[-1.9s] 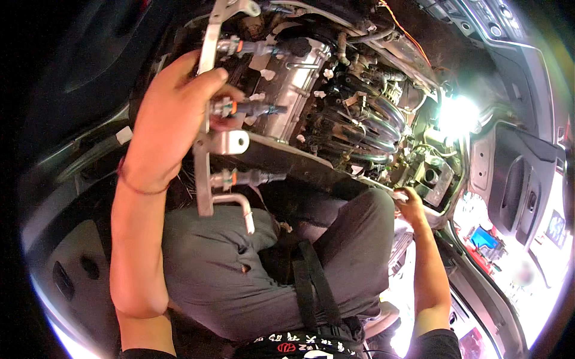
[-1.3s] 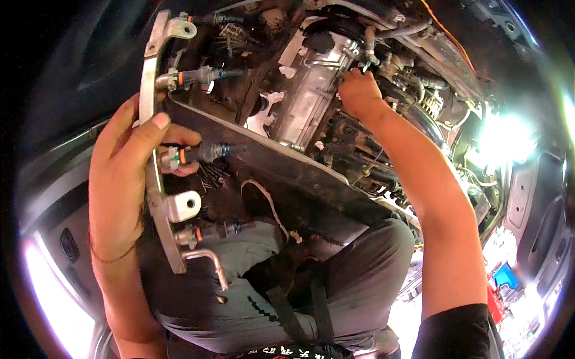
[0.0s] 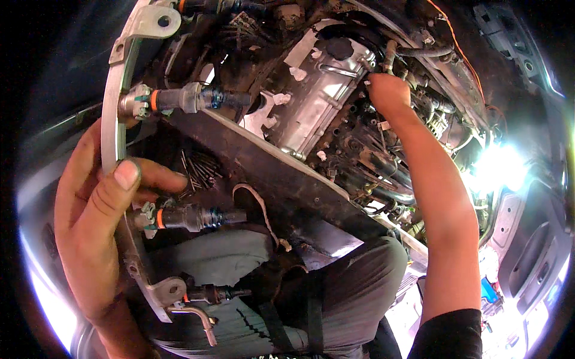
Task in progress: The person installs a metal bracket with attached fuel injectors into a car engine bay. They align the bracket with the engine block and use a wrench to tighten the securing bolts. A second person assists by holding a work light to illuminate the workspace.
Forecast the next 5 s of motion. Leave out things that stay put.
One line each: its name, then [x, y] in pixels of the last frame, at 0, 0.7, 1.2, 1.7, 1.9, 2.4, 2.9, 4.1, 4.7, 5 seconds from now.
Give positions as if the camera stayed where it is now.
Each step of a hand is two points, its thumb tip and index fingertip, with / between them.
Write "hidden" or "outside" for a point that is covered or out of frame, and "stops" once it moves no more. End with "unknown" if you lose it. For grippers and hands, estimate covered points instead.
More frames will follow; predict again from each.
metal fuel rail with injectors: [114, 154] [116, 163] [106, 177] [154, 173] [181, 154] [182, 139] [180, 149] [169, 169] [274, 116] [288, 106]
white tissue wads: [322, 155] [320, 174] [320, 184] [285, 233] stops
thin black cable with metal end: hidden hidden [382, 161] [395, 171] [419, 138] [401, 141] [403, 135] [404, 154] [391, 176] [391, 176]
left hand: [124, 150]/[128, 114] [126, 163]/[137, 118] [108, 158]/[130, 122] [176, 170]/[182, 119] [212, 158]/[210, 106] [219, 142]/[209, 103] [219, 147]/[206, 108] [192, 161]/[196, 125] [309, 91]/[310, 85] [303, 105]/[304, 91]
right hand: [373, 87]/[377, 85] [326, 153]/[330, 149] [318, 194]/[328, 186] [367, 197]/[373, 197] [418, 142]/[419, 140] [390, 142]/[403, 145] [393, 140]/[399, 137] [405, 157]/[399, 159] [397, 184]/[394, 176] [329, 182]/[343, 177]

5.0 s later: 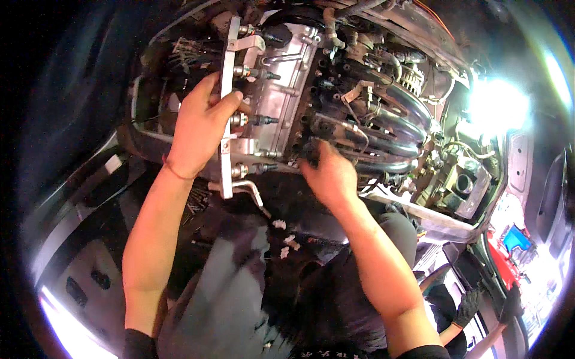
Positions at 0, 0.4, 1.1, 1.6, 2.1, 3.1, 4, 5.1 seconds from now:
metal fuel rail with injectors: [227, 101] [220, 108] [255, 84] [261, 81] [271, 78] [272, 79] [267, 83] [278, 77]
black fuel hose with connector: hidden [317, 160] [326, 155] [321, 157] [308, 163] [307, 156] [304, 154] [300, 154]
left hand: [239, 94]/[240, 80] [230, 100]/[232, 87] [264, 66]/[262, 62] [272, 70]/[272, 62] [286, 82]/[279, 76] [281, 86]/[285, 82] [274, 92]/[284, 98] [283, 87]/[284, 96]
right hand: [305, 161]/[320, 151] [310, 165]/[317, 158] [328, 155]/[330, 148] [325, 158]/[327, 154] [305, 168]/[312, 172] [304, 160]/[312, 157] [301, 161]/[308, 161] [295, 159]/[304, 163]

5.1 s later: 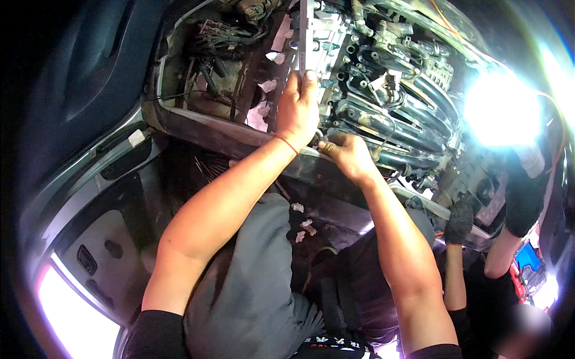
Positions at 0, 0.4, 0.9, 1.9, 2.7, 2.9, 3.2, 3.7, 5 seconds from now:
metal fuel rail with injectors: [305, 61] [303, 61] [295, 64] [293, 61] [296, 62] [295, 62] [302, 60] [317, 67] [292, 63]
left hand: [310, 71]/[311, 80] [306, 73]/[314, 83] [303, 73]/[307, 81] [303, 68]/[304, 78] [305, 70]/[304, 76] [305, 74]/[304, 78] [312, 77]/[309, 80] [323, 76]/[316, 83] [305, 77]/[304, 88]
right hand: [320, 143]/[328, 149] [319, 143]/[325, 149] [317, 144]/[327, 143] [330, 134]/[326, 145] [321, 140]/[325, 144] [325, 136]/[321, 145] [323, 142]/[330, 145] [321, 150]/[336, 156] [317, 150]/[331, 149]

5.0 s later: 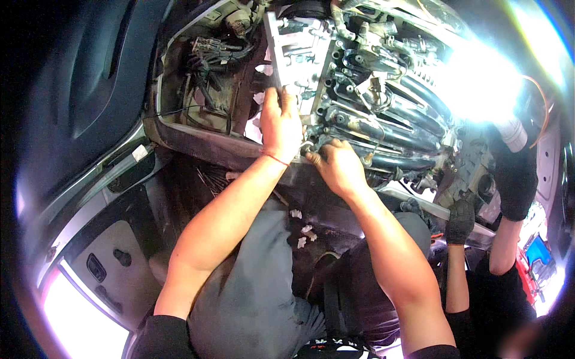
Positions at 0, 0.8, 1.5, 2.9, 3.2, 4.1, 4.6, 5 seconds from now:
metal fuel rail with injectors: [279, 76] [295, 83] [306, 82] [307, 82] [306, 81] [303, 85] [309, 85] [308, 87]
left hand: [291, 89]/[292, 99] [305, 99]/[305, 104] [314, 98]/[310, 99] [309, 103]/[312, 106] [308, 105]/[312, 104] [306, 103]/[310, 105] [311, 103]/[316, 105] [312, 103]/[316, 105]
right hand: [309, 159]/[324, 157] [374, 166]/[373, 163] [369, 159]/[365, 161] [331, 131]/[334, 127] stops

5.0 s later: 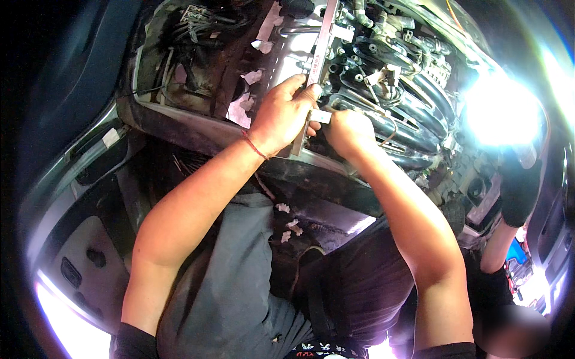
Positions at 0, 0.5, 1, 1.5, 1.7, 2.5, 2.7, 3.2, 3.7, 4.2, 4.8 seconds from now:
metal fuel rail with injectors: [315, 70] [318, 68] [313, 68] [316, 67] [317, 67] [317, 67] [316, 67] [318, 63] [328, 69] [318, 70] [324, 70]
thin black cable with metal end: [394, 132] [394, 132] [394, 132] [394, 132] [394, 132] [394, 132] [394, 132] [394, 132] [403, 126] [398, 128] [376, 136]
right hand: [332, 122]/[331, 115] [333, 122]/[331, 116] [331, 121]/[330, 115] [331, 123]/[331, 114] [330, 125]/[331, 117] [332, 127]/[333, 122] [334, 128]/[341, 126] [358, 52]/[371, 60] [410, 123]/[415, 114] [411, 121]/[425, 125] [354, 57]/[369, 53]

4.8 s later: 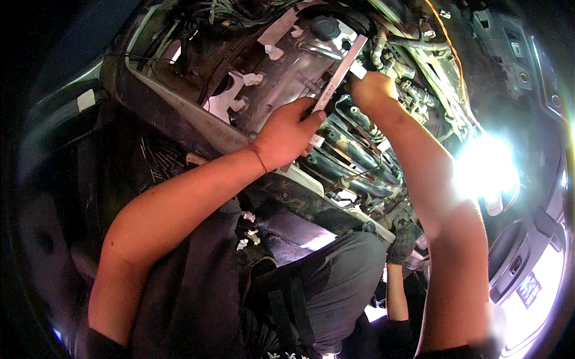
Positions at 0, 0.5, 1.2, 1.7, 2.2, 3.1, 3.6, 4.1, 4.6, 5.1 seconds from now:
right hand: [347, 89]/[360, 88] [353, 91]/[355, 93] [359, 94]/[362, 94] [352, 95]/[361, 93] [350, 99]/[361, 92] [357, 89]/[358, 88] [354, 91]/[353, 90] [352, 93]/[353, 93] [351, 90]/[352, 87] [352, 91]/[348, 85]

